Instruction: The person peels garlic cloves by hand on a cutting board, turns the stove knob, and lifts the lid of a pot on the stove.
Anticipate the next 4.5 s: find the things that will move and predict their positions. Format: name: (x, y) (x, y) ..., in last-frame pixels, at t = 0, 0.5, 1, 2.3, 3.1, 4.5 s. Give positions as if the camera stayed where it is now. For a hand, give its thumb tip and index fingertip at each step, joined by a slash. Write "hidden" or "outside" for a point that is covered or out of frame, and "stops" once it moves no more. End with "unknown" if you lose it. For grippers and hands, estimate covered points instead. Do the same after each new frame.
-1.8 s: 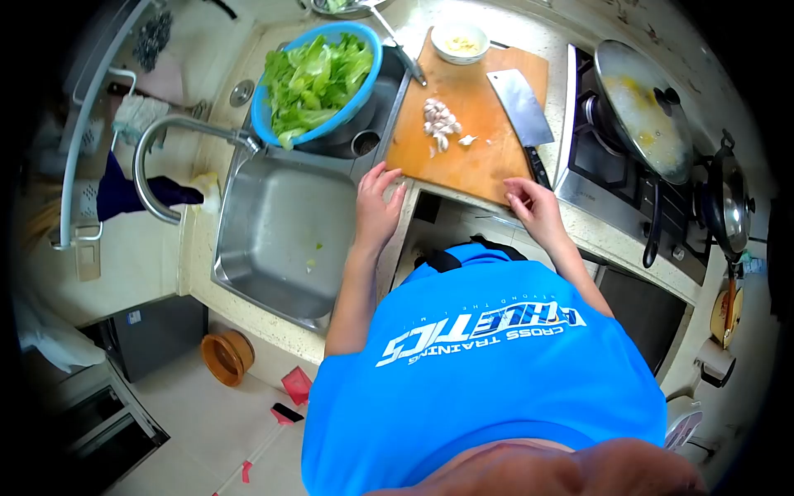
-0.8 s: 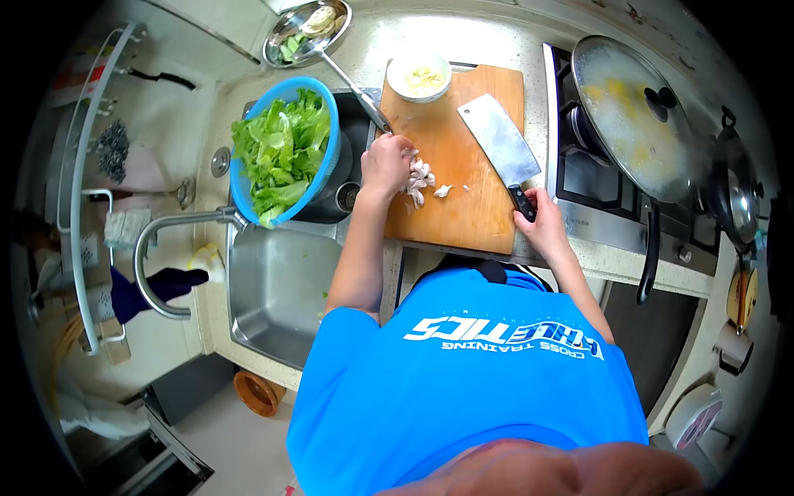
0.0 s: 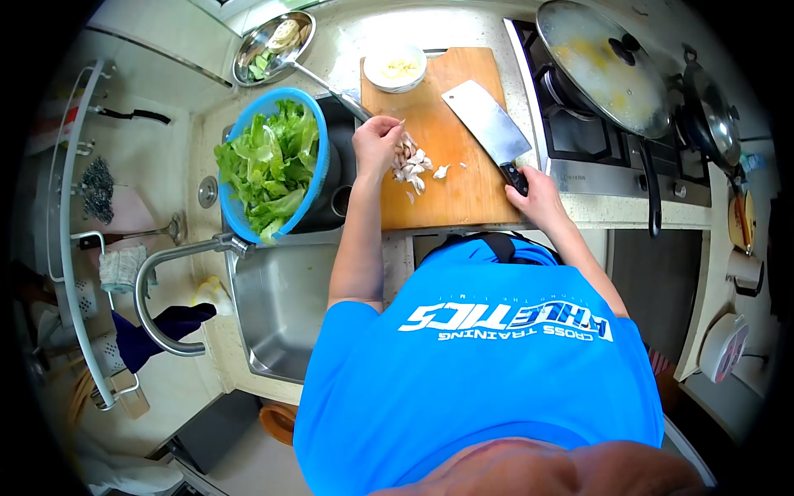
left hand: (400, 126)/(399, 124) (446, 146)/(446, 142) (464, 167)/(469, 167) (363, 226)/(360, 226) (389, 239)/(385, 236) (423, 199)/(422, 188)

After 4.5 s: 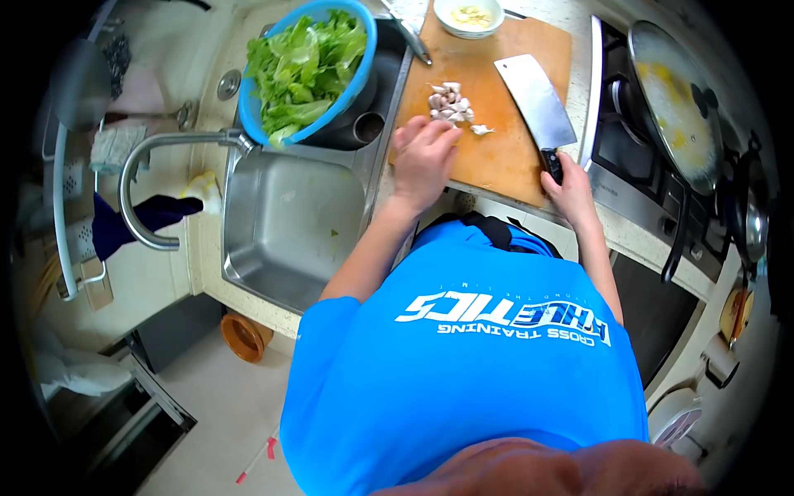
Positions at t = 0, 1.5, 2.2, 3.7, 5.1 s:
cleaver with black handle: (541, 114) (563, 167) (548, 164) (538, 183) (553, 182)
large garlic clove: (480, 129) (517, 130) (518, 102) stops
left hand: (454, 149)/(458, 137) (511, 138)/(515, 132) (454, 91)/(464, 85) (483, 130)/(483, 126) (467, 86)/(464, 83)
right hand: (545, 173)/(554, 163) (562, 223)/(555, 235) (547, 227)/(547, 237) (539, 241)/(549, 242) (548, 242)/(546, 252)

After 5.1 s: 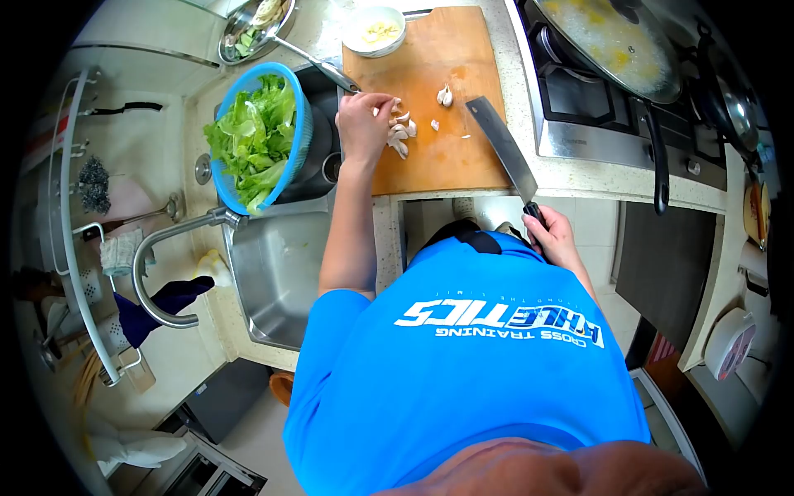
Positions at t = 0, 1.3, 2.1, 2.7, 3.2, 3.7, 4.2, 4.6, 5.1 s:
cleaver with black handle: (509, 157) (515, 157) (508, 161) (526, 146) (527, 157) (514, 162) (502, 168) (523, 144) (520, 146)
small garlic clove: hidden hidden hidden (468, 151) (472, 138) (466, 132) stops
left hand: (392, 102)/(389, 99) (448, 136)/(446, 137) (418, 142)/(415, 142) (462, 155)/(459, 154) (465, 139)/(460, 141) (440, 146)/(437, 149) (412, 148)/(409, 146) (439, 132)/(441, 128) (456, 139)/(453, 138)
right hand: (524, 217)/(527, 228) (526, 218)/(532, 216) (524, 220)/(534, 218) (529, 212)/(534, 209) (534, 216)/(541, 214) (529, 218)/(537, 216) (522, 223)/(532, 218) (531, 206)/(537, 205) (530, 205)/(537, 206)

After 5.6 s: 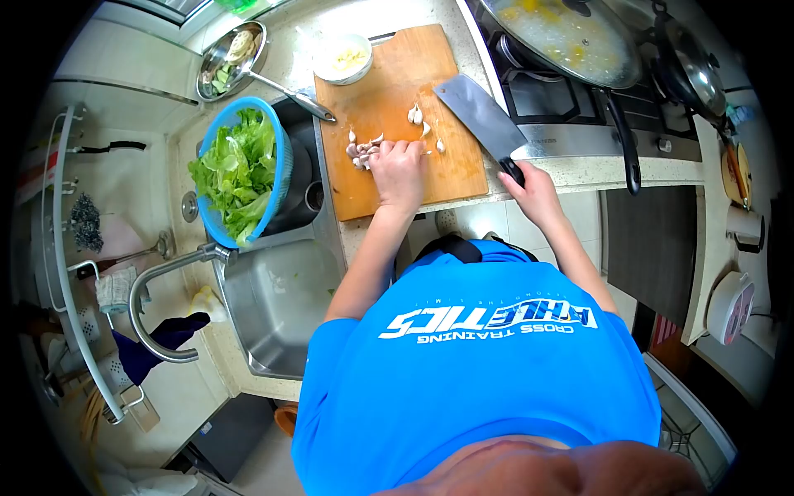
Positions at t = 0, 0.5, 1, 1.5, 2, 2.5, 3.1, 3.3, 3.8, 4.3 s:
cleaver with black handle: (486, 126) (450, 103) stops
left hand: (421, 157)/(421, 152) (418, 162)/(417, 161) (290, 268)/(297, 278) (315, 301)/(313, 304) (295, 284)/(278, 279) (297, 262)/(285, 257) (308, 262)/(299, 257) (318, 260)/(308, 253) (412, 176)/(408, 172) (438, 154)/(433, 144)
right hand: (501, 177)/(512, 173) (463, 159)/(472, 137) (522, 167)/(527, 157) (558, 175)/(559, 173) (547, 171)/(548, 167) (623, 135)/(637, 132) (625, 140)/(636, 133) (624, 139)/(636, 132) (552, 168)/(551, 163) (458, 163)/(459, 158)

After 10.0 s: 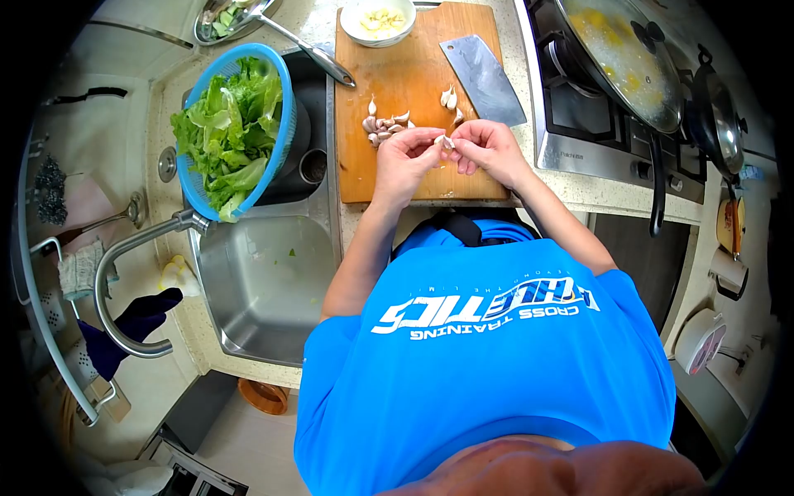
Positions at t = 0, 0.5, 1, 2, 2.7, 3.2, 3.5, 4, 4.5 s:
large garlic clove: (445, 98) (445, 98) (445, 98) (445, 98) (450, 92) (456, 107) (446, 118) (435, 129) (432, 132)
small garlic clove: (445, 141) (446, 147) (445, 135) (427, 134) hidden hidden hidden hidden hidden
left hand: (441, 144)/(444, 135) (443, 150)/(443, 142) (441, 141)/(441, 130) (415, 134)/(428, 119) (450, 90)/(447, 80) (451, 115)/(448, 104) (440, 126)/(443, 113) (423, 131)/(426, 122) (419, 136)/(421, 131)
right hand: (452, 143)/(450, 146) (454, 145)/(451, 147) (452, 137)/(452, 140) (453, 123)/(450, 125) (487, 139)/(487, 145) (474, 124)/(465, 121) (458, 124)/(449, 126) (441, 135)/(447, 137) (443, 132)/(438, 139)

